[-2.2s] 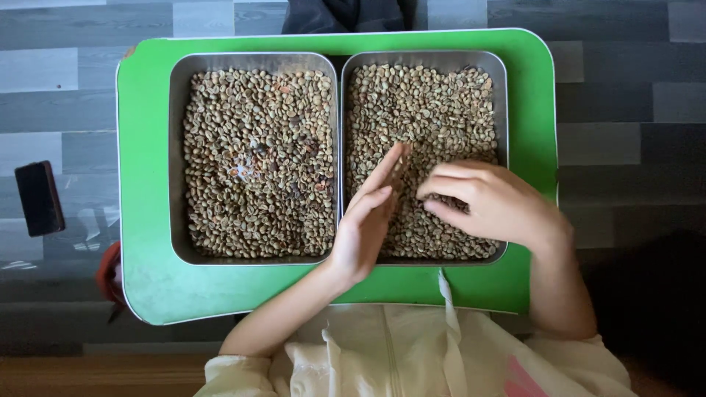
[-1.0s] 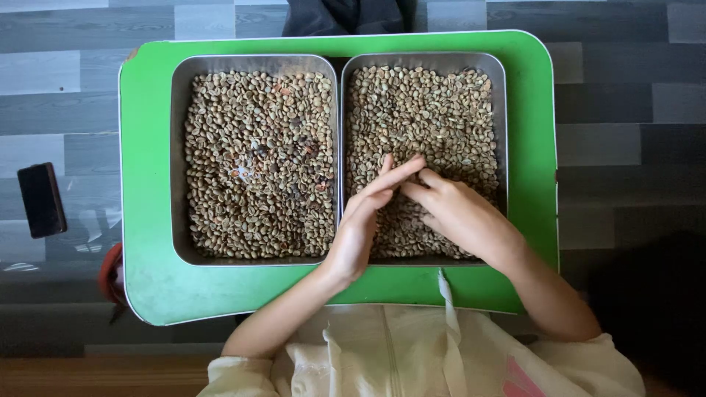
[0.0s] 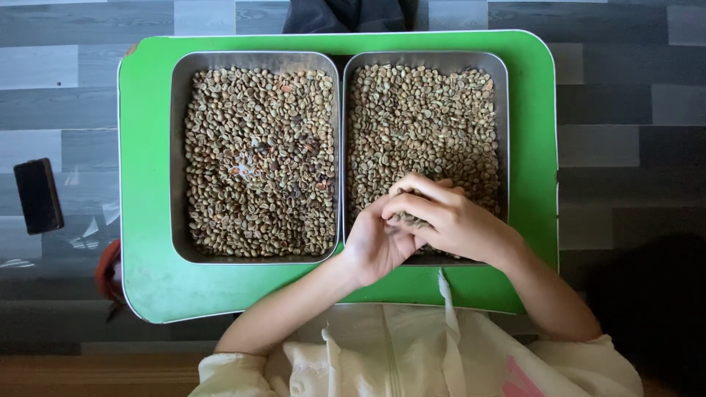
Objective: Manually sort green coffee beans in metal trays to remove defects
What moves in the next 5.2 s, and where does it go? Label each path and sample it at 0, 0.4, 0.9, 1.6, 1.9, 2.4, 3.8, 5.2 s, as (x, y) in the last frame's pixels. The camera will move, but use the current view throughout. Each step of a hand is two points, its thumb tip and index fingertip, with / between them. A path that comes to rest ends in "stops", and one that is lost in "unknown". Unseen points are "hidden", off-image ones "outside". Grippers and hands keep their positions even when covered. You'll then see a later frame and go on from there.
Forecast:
handful of green coffee beans: (411, 216) (400, 223) (401, 215) (401, 207) (403, 204) (401, 203) (389, 204) (388, 197)
left hand: (401, 193)/(409, 204) (398, 194)/(395, 207) (392, 192)/(400, 193) (390, 185)/(428, 171) (389, 184)/(427, 167) (388, 185)/(426, 165) (379, 185)/(426, 158) (376, 185)/(409, 175)
right hand: (398, 224)/(390, 216) (393, 223)/(390, 219) (412, 202)/(407, 199) (424, 220)/(411, 213) (425, 229)/(412, 222) (418, 218)/(407, 215) (388, 235)/(387, 238) (384, 229)/(383, 237)

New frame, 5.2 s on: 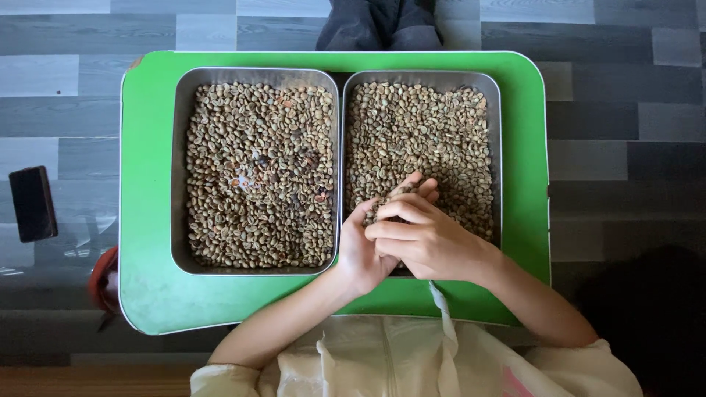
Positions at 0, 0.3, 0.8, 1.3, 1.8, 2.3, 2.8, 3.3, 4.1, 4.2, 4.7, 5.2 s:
handful of green coffee beans: (386, 207) (383, 210) (397, 214) (393, 208) (385, 214) (381, 217) (379, 226) (379, 223) (383, 225) (384, 222) (383, 217) (388, 215)
left hand: (375, 196)/(407, 187) (373, 196)/(396, 197) (379, 198)/(413, 178) (372, 190)/(406, 171) (370, 194)/(390, 184) (380, 183)/(394, 183) (370, 195)/(383, 198) (373, 199)/(386, 200) (372, 200)/(383, 201) (375, 198)/(380, 198) (372, 193)/(408, 174) (369, 194)/(400, 183)
right hand: (383, 239)/(381, 247) (382, 234)/(384, 247) (435, 193)/(434, 202) (425, 186)/(413, 177) (405, 213)/(387, 204) (389, 224)/(385, 210) (370, 209)/(365, 200) (389, 208)/(377, 206) (380, 200)/(368, 189) (365, 178)/(361, 170) (398, 244)/(387, 217) (411, 204)/(408, 199)

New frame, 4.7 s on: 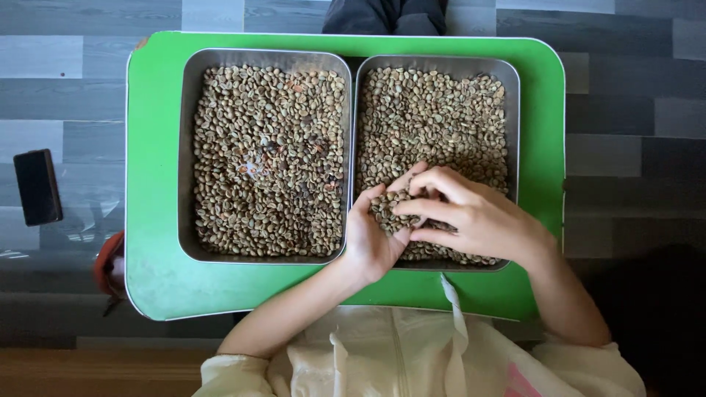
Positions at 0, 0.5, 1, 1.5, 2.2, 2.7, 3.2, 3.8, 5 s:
left hand: (383, 185)/(421, 166) (380, 186)/(412, 175) (389, 191)/(407, 189) (388, 184)/(421, 163) (382, 185)/(410, 145) (402, 200)/(434, 169) (396, 187)/(424, 156) (411, 198)/(416, 206) (392, 192)/(419, 183)
right hand: (410, 238)/(400, 210) (424, 197)/(421, 192) (418, 208)/(408, 204) (403, 240)/(390, 232) (422, 232)/(415, 183) (424, 239)/(401, 193) (432, 212)/(417, 186) (401, 230)/(399, 224) (429, 204)/(424, 189)

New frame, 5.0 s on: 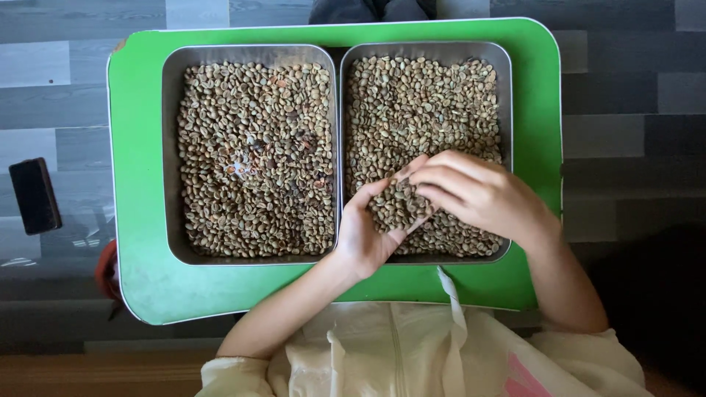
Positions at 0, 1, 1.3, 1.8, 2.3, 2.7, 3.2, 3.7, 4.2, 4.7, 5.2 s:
handful of green coffee beans: (398, 206) (397, 203) (392, 199) (368, 185) (377, 192) hidden hidden hidden hidden hidden hidden
left hand: (383, 187)/(409, 176) (383, 180)/(419, 162) (377, 178)/(412, 157) (351, 170)/(379, 128) (372, 177)/(386, 136) (376, 178)/(407, 148) (360, 176)/(379, 160) (380, 215)/(382, 141) (385, 195)/(402, 157) (403, 194)/(420, 178) (370, 183)/(381, 162)
right hand: (418, 198)/(413, 183) (435, 181)/(428, 177) (435, 199)/(429, 193) (438, 192)/(424, 186) (426, 205)/(412, 187) (430, 185)/(423, 173) (370, 175)/(359, 164) (441, 218)/(428, 202) (450, 215)/(448, 199) (484, 192)/(478, 199) (433, 209)/(430, 200)

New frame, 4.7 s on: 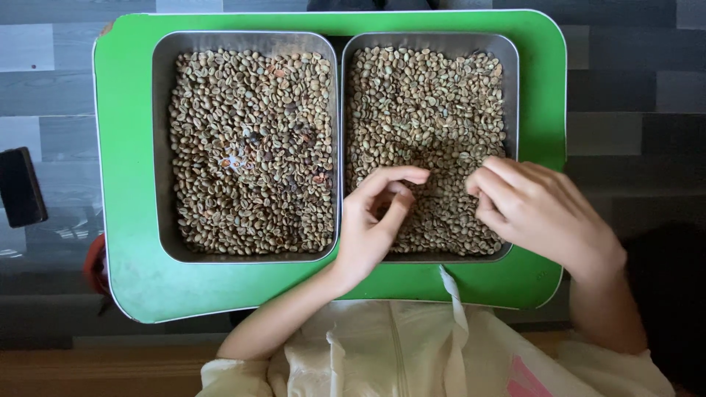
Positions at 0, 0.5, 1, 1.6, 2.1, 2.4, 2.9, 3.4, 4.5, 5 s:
left hand: (406, 191)/(424, 175) (372, 180)/(384, 158) (420, 193)/(429, 187) (420, 195)/(419, 185) (409, 186)/(419, 175) (408, 185)/(422, 180) (410, 187)/(424, 183) (412, 189)/(428, 186) (390, 189)/(391, 162) (284, 141)/(307, 153)
right hand: (488, 191)/(482, 197) (434, 207)/(431, 197) (430, 192)/(425, 183) (452, 235)/(447, 227) (453, 229)/(462, 231) (471, 221)/(472, 226) (458, 229)/(455, 224) (458, 238)/(468, 241) (473, 252)/(461, 249) (460, 253)/(463, 253)

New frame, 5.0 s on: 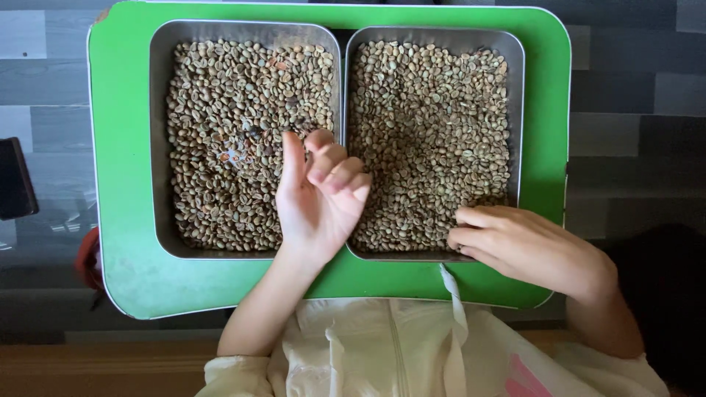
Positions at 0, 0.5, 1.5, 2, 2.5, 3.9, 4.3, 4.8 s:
left hand: (287, 135)/(311, 149) (421, 198)/(436, 196) (304, 189)/(300, 182) (250, 186)/(244, 190) (255, 183)/(267, 182) (412, 201)/(409, 191) (407, 196)/(401, 203) (297, 149)/(302, 157)
right hand: (461, 252)/(464, 252) (456, 214)/(454, 212) (466, 243)/(459, 236) (447, 247)/(461, 249) (467, 236)/(464, 236) (415, 186)/(411, 188) (412, 187)/(414, 197) (409, 204)/(392, 175)

